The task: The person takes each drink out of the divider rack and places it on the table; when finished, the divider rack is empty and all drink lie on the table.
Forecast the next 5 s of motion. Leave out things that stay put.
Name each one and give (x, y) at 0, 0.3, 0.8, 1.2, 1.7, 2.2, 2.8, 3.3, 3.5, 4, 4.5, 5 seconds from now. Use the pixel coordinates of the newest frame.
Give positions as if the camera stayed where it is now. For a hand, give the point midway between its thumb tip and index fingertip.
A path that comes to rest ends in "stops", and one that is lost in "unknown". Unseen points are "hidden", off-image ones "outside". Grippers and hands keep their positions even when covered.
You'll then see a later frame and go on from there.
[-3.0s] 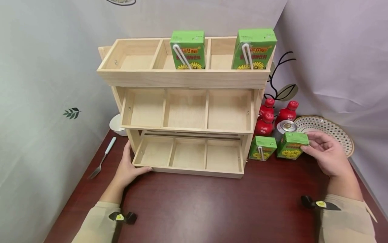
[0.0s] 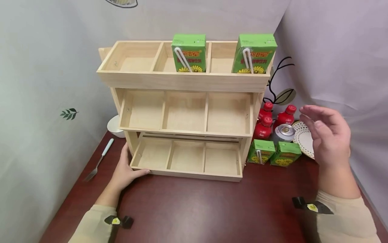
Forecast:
green drink carton: (254, 55) (254, 55) (254, 55) (254, 55) (254, 55) (252, 54) (253, 54) (252, 56) (254, 55) (262, 56) (268, 65) (291, 77)
right hand: (315, 115) (316, 102) (294, 76) (277, 59) (258, 49) (239, 48) (241, 44) (243, 46) (244, 44) (257, 50) (269, 64) (292, 77)

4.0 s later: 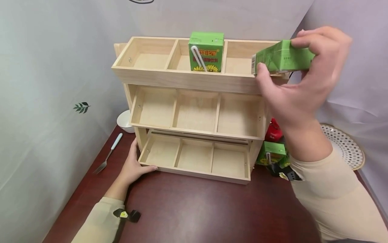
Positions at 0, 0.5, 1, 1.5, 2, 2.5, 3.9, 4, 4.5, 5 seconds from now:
green drink carton: (282, 57) (288, 67) (313, 81) (318, 101) (308, 128) (294, 152) (273, 173) (272, 173) stops
right hand: (282, 51) (293, 66) (318, 81) (324, 100) (310, 129) (297, 151) (269, 171) (269, 172) (265, 174) (265, 172)

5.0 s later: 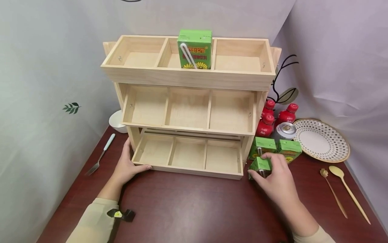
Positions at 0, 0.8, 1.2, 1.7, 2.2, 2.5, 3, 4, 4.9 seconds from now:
right hand: (256, 167) (255, 166) (256, 166) (263, 156) (260, 137) (257, 128) (246, 116) (223, 78) unknown

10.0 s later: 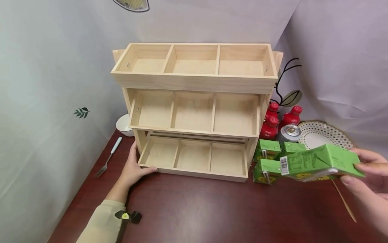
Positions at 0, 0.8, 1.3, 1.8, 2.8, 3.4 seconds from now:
green drink carton: (320, 163) (323, 175) (312, 177) (303, 177) (293, 177) hidden
right hand: (355, 176) (352, 185) (337, 187) (322, 184) (309, 183) unknown

